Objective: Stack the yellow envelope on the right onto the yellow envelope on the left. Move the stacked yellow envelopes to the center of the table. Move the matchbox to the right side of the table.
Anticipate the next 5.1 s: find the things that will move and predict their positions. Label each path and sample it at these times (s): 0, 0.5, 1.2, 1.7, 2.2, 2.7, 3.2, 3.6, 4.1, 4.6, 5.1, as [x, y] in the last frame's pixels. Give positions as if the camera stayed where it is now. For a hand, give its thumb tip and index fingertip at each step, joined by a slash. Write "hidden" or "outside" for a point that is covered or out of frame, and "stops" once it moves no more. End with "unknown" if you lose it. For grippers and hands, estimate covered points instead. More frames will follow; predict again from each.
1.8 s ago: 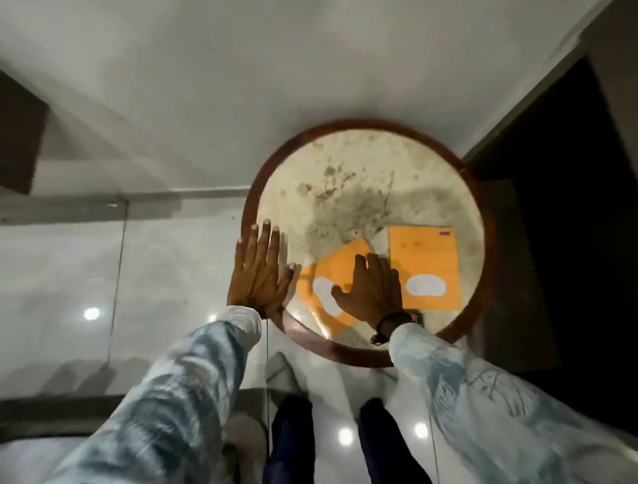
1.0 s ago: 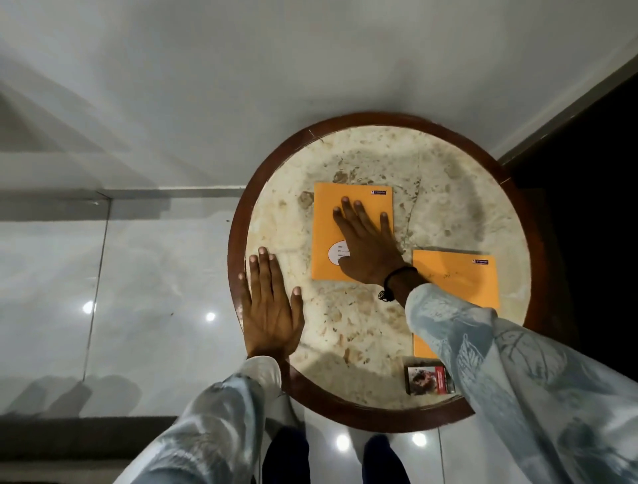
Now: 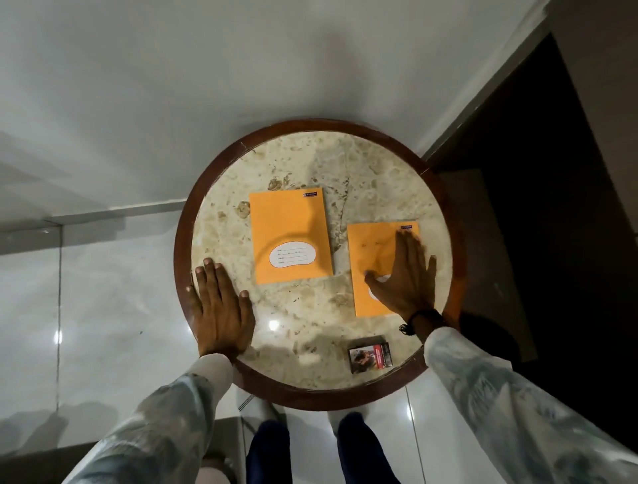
yellow-orange notebook with white label: [291, 234] [291, 234] [291, 234] [291, 234] [288, 230] [282, 209] [272, 215] hidden hidden hidden hidden
yellow-orange notebook with white label and scribble: [387, 268] [386, 267] [382, 271] [292, 237] [292, 234] [285, 218] [275, 220] [271, 232] stops
left hand: [242, 293]/[215, 268] [380, 277]/[367, 259] [371, 271]/[345, 263] [279, 233]/[258, 228] [273, 231]/[269, 212] [252, 235]/[252, 216] [246, 233]/[238, 230] [249, 243]/[243, 250] [245, 241]/[234, 245] [290, 322]/[244, 316] [291, 326]/[246, 323]
right hand: [367, 274]/[401, 234] [407, 277]/[417, 272] [405, 271]/[413, 264] [318, 234]/[331, 228] [304, 228]/[309, 223] [309, 224]/[318, 201] [300, 222]/[307, 205] [295, 230]/[298, 233] [297, 231]/[303, 236] [361, 344]/[372, 323] [349, 378]/[390, 338]

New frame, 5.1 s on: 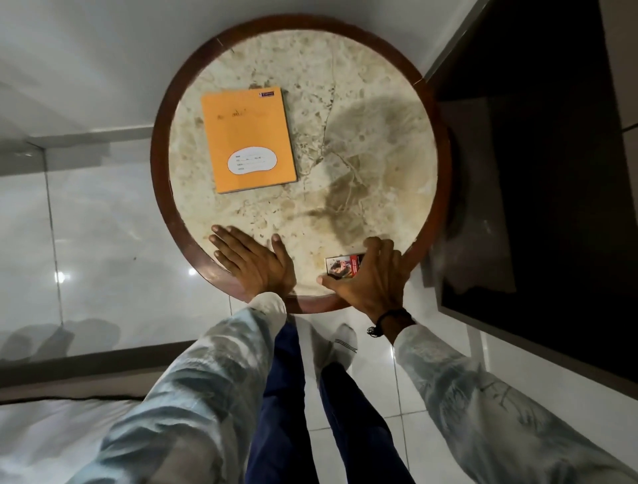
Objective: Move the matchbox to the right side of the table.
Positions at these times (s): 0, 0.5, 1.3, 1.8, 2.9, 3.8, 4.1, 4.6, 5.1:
small red and black matchbox: [347, 266] [361, 173] [350, 126] [347, 116] [345, 131] [343, 123] [350, 120] [346, 125] [343, 130]
left hand: [271, 236]/[227, 232] [271, 237]/[227, 232] [281, 227]/[237, 221] [288, 224]/[246, 215] stops
right hand: [324, 281]/[367, 248] [341, 168]/[371, 180] [344, 143]/[364, 142] [338, 133]/[361, 131] [340, 119]/[377, 124] [339, 111]/[346, 104] [350, 118]/[349, 105] [355, 103]/[332, 105] [343, 109]/[331, 116]

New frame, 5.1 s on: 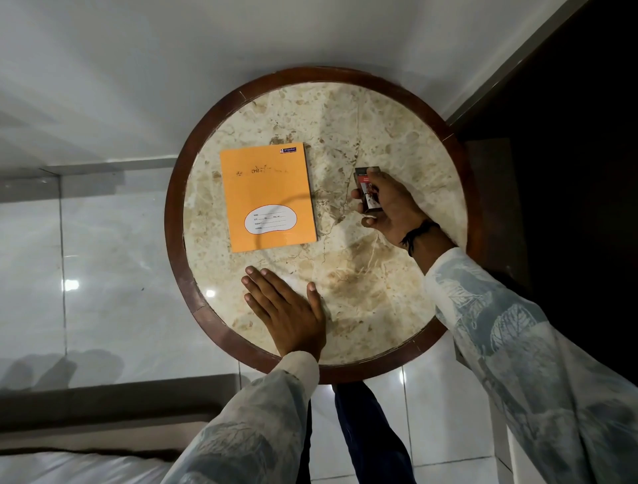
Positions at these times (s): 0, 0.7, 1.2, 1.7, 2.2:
right hand: [370, 173]/[356, 179] [370, 178]/[388, 179] [353, 197]/[392, 178] [365, 217]/[380, 169] [353, 195]/[374, 179]

